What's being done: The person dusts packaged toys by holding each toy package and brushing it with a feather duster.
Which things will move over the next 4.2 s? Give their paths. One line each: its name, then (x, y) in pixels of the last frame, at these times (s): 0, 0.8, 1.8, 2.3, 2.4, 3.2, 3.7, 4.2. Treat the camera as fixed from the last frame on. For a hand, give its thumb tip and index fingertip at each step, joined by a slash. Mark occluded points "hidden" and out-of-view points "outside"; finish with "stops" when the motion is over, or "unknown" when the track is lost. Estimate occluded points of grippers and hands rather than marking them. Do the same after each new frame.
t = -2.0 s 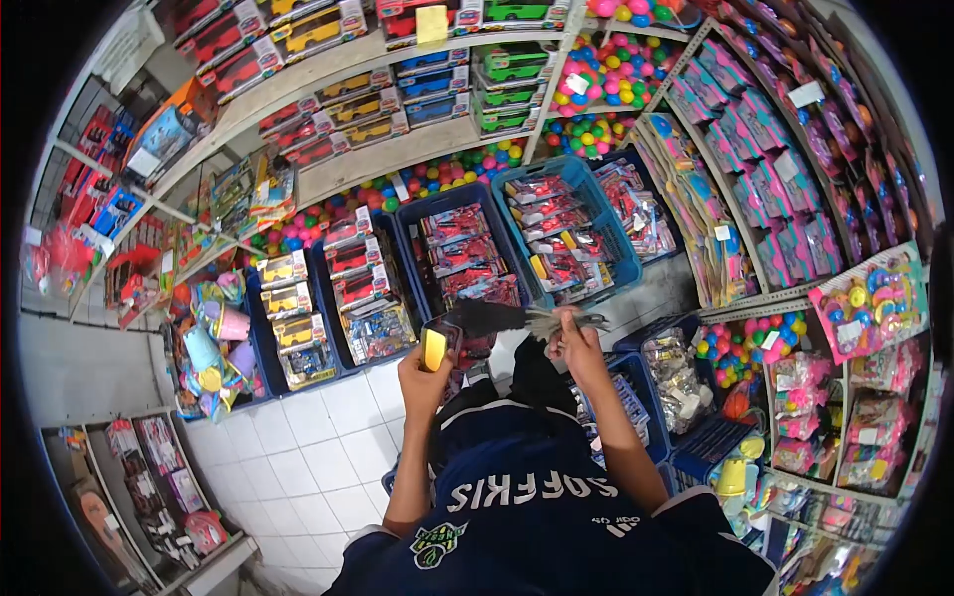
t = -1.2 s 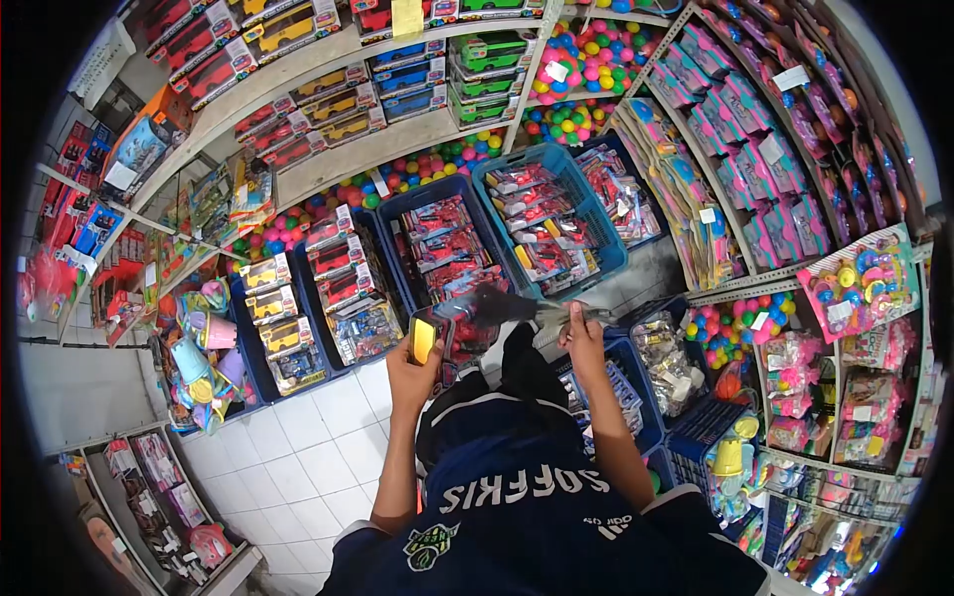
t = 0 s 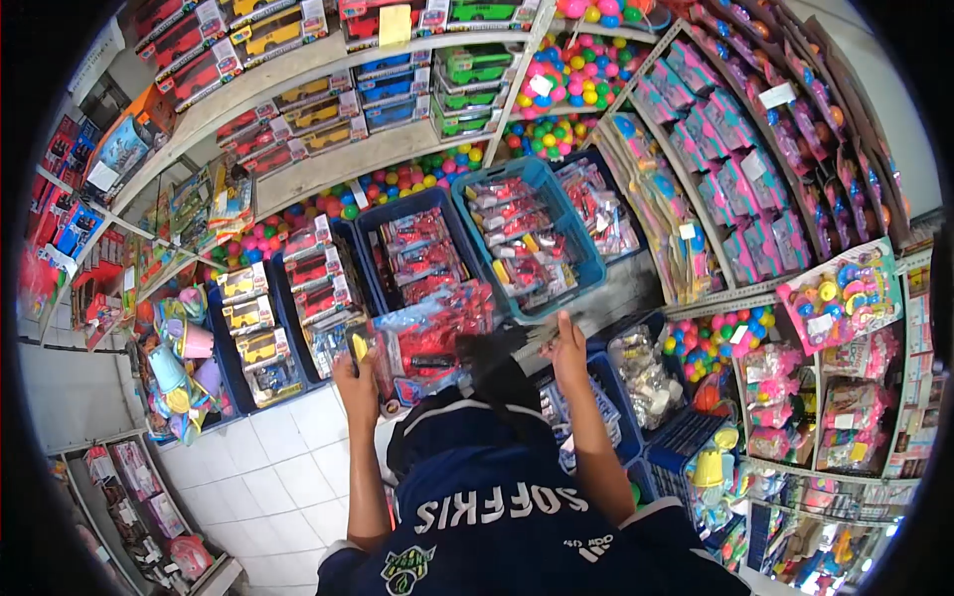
black and grey feather duster: (523, 340) (523, 326) (585, 277) (597, 224) (594, 207) (567, 185) (570, 194) (579, 199)
red and blue toy blister package: (429, 340) (460, 349) (520, 293) (550, 250) (555, 237) (516, 213) (494, 232) (501, 242)
left hand: (369, 351)/(371, 363) (415, 332)/(410, 353) (488, 269)/(480, 284) (527, 225)/(519, 243) (527, 208)/(523, 229) (470, 197)/(478, 214) (442, 233)/(460, 235) (448, 242)/(463, 241)
right hand: (569, 313)/(548, 324) (555, 299)/(549, 322) (607, 260)/(605, 281) (623, 213)/(616, 230) (620, 200)/(611, 216) (587, 170)/(577, 183) (590, 180)/(580, 190) (597, 187)/(590, 198)

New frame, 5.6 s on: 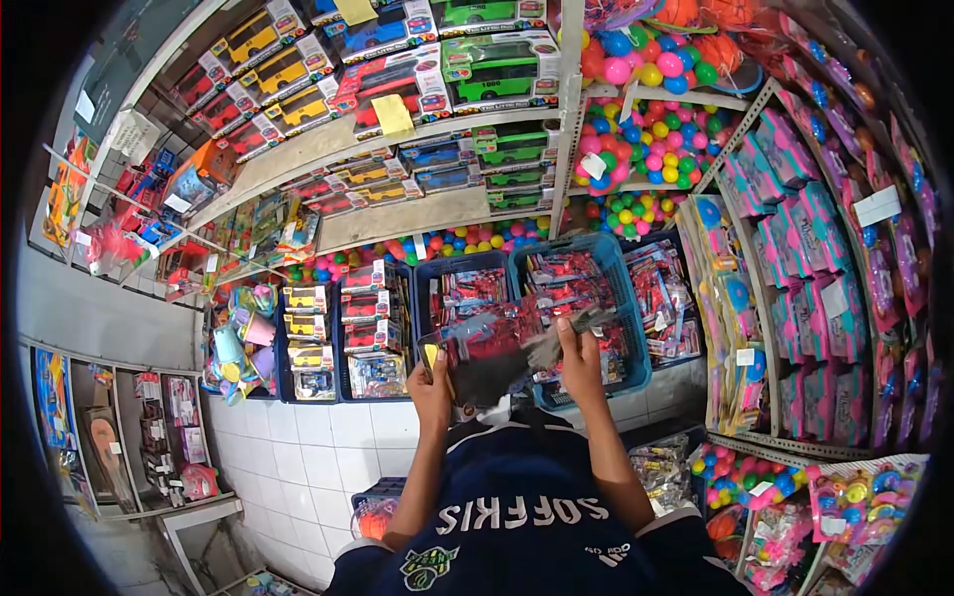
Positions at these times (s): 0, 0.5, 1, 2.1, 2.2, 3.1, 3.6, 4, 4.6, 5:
black and grey feather duster: (529, 358) (510, 319) (444, 341) (379, 371) (377, 373) (354, 410) (372, 407) (388, 393) (392, 404) (415, 391)
red and blue toy blister package: (484, 343) (455, 349) (419, 344) (353, 372) (349, 372) (347, 376) (343, 381) (345, 387) (344, 402) (346, 404)
left hand: (440, 355)/(447, 368) (442, 365)/(438, 367) (399, 365)/(397, 368) (344, 386)/(345, 381) (340, 386)/(340, 380) (333, 395)/(332, 390) (326, 397)/(327, 390) (322, 399)/(326, 397) (312, 403)/(321, 406) (305, 402)/(318, 407)
right hand: (562, 323)/(555, 327) (553, 318)/(543, 319) (491, 346)/(482, 339) (410, 392)/(408, 384) (404, 396)/(404, 386) (370, 418)/(373, 413) (391, 412)/(395, 406) (402, 407)/(407, 404) (413, 400)/(416, 398) (432, 405)/(436, 404)

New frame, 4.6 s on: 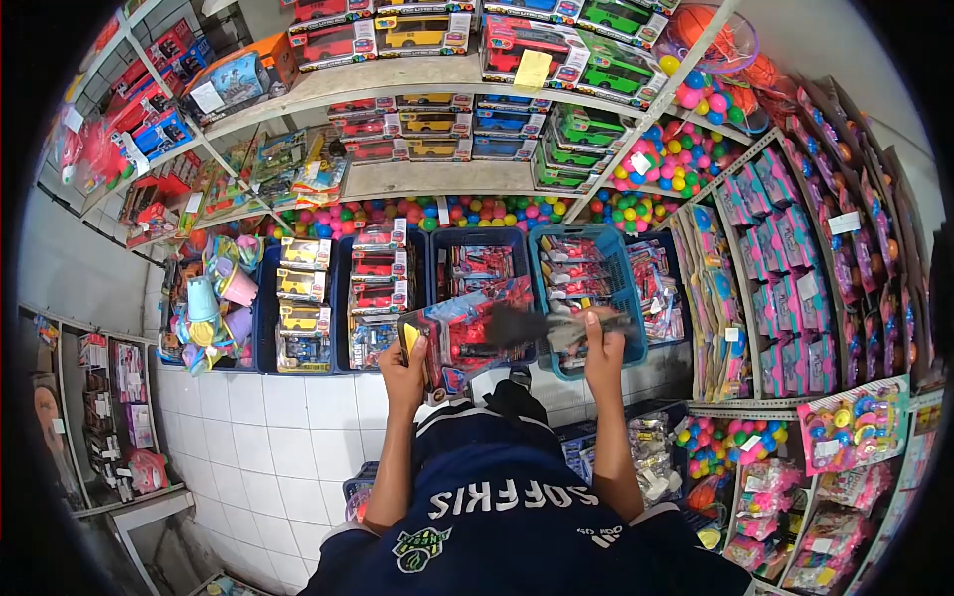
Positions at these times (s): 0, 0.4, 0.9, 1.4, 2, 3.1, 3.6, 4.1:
black and grey feather duster: (550, 326) (566, 314) (573, 313) (568, 325) (604, 340) (682, 290) (680, 284) (676, 292)
red and blue toy blister package: (467, 335) (462, 340) (463, 336) (468, 341) (513, 330) (622, 298) (630, 304) (626, 306)
left hand: (421, 339)/(425, 345) (402, 339)/(414, 348) (392, 339)/(404, 356) (396, 340)/(413, 347) (452, 318)/(453, 344) (600, 274)/(595, 292) (593, 280)/(600, 302) (605, 285)/(605, 299)
right hand: (588, 315)/(578, 317) (593, 324)/(585, 327) (605, 315)/(596, 316) (604, 320)/(593, 324) (642, 326)/(626, 340) (711, 287)/(701, 290) (706, 277)/(695, 281) (705, 288)/(692, 292)

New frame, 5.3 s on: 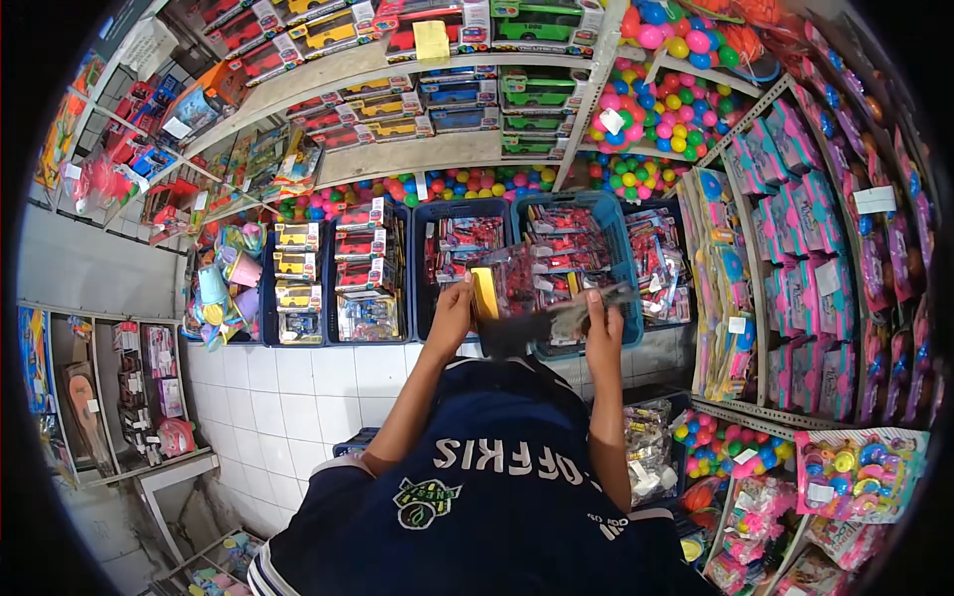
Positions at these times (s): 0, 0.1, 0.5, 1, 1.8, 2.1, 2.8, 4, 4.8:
black and grey feather duster: (550, 320) (541, 302) (489, 329) (449, 351) (390, 335) (368, 299) (346, 322) (343, 335) (442, 352)
red and blue toy blister package: (507, 288) (495, 277) (446, 300) (408, 317) (349, 291) (331, 316) (329, 337) (330, 357) (373, 352)
left hand: (467, 274)/(484, 297) (459, 277)/(475, 301) (414, 288)/(434, 304) (380, 304)/(398, 317) (305, 311)/(331, 313) (295, 323)/(316, 335) (295, 335)/(317, 344) (290, 362)/(310, 370) (322, 342)/(341, 358)
right hand: (595, 292)/(576, 303) (596, 292)/(573, 301) (534, 293)/(522, 305) (484, 322)/(478, 333) (424, 313)/(422, 317) (406, 321)/(401, 312) (366, 351)/(376, 338) (358, 347)/(367, 338) (466, 371)/(467, 365)

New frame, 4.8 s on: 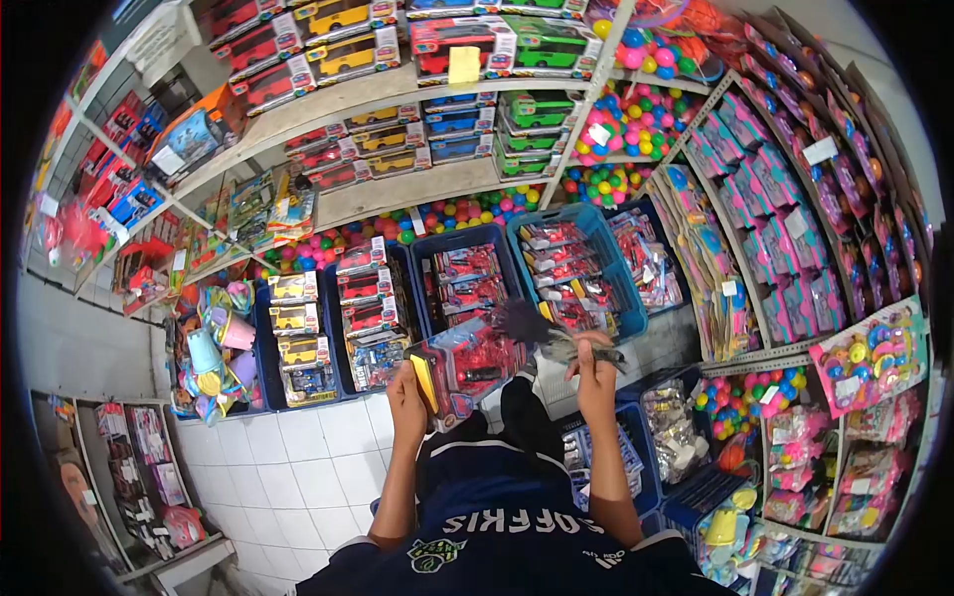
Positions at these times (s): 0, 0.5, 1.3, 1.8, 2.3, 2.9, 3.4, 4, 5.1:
black and grey feather duster: (552, 337) (581, 341) (583, 347) (590, 356) (553, 384) (539, 375) (527, 374) (536, 374) (617, 266)
red and blue toy blister package: (467, 362) (484, 355) (500, 359) (494, 351) (476, 341) (470, 353) (473, 353) (479, 345) (447, 285)
left hand: (407, 364)/(427, 379) (419, 350)/(440, 355) (432, 350)/(452, 358) (418, 344)/(444, 347) (397, 345)/(419, 341) (399, 349)/(423, 355) (402, 345)/(424, 345) (402, 338)/(424, 333) (412, 322)/(427, 314)
right hand: (584, 345)/(576, 344) (607, 355)/(598, 355) (616, 350)/(605, 351) (619, 364)/(611, 362) (586, 370)/(578, 373) (547, 371)/(547, 370) (545, 379)/(545, 374) (564, 369)/(558, 370) (658, 279)/(641, 277)

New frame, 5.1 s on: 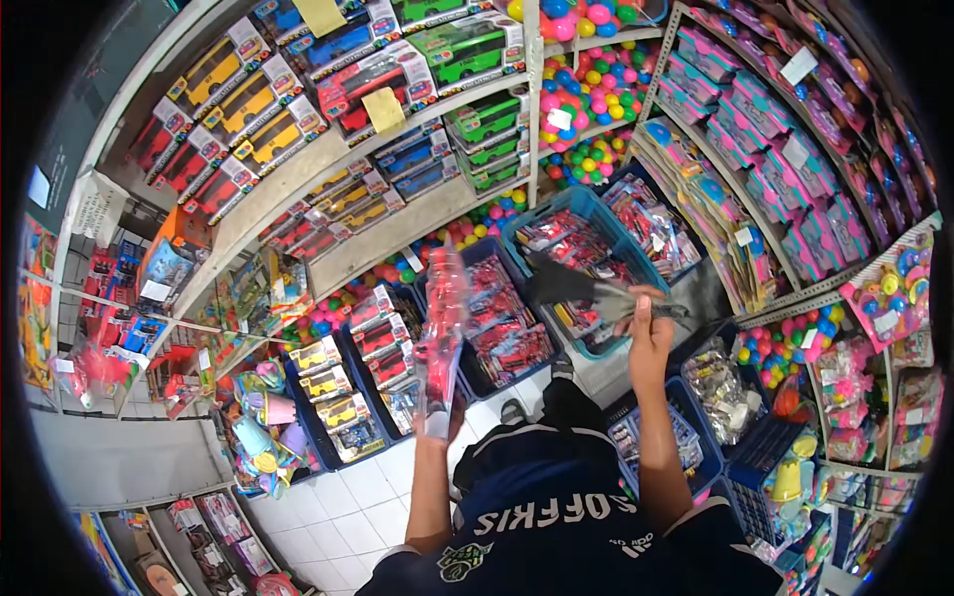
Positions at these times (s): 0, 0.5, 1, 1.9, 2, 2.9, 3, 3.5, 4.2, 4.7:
black and grey feather duster: (596, 294) (576, 238) (614, 224) (608, 201) (602, 182) (506, 273) (501, 290) (496, 332) (462, 374) (476, 409)
red and blue toy blister package: (443, 337) (457, 287) (465, 282) (505, 260) (503, 265) (425, 319) (413, 329) (410, 362) (421, 403) (448, 423)
left hand: (420, 382)/(432, 371) (477, 331)/(499, 325) (495, 332)/(506, 332) (514, 316)/(528, 313) (502, 308)/(516, 303) (361, 393)/(384, 377) (351, 404)/(374, 385) (343, 426)/(372, 419) (362, 436)/(389, 439) (397, 440)/(414, 452)
right hand: (644, 299)/(627, 297) (625, 243)/(608, 248) (662, 190)/(642, 192) (654, 170)/(635, 179) (651, 171)/(631, 179) (548, 263)/(541, 266) (539, 276)/(534, 280) (520, 321)/(516, 321) (482, 369)/(481, 360) (500, 396)/(500, 389)

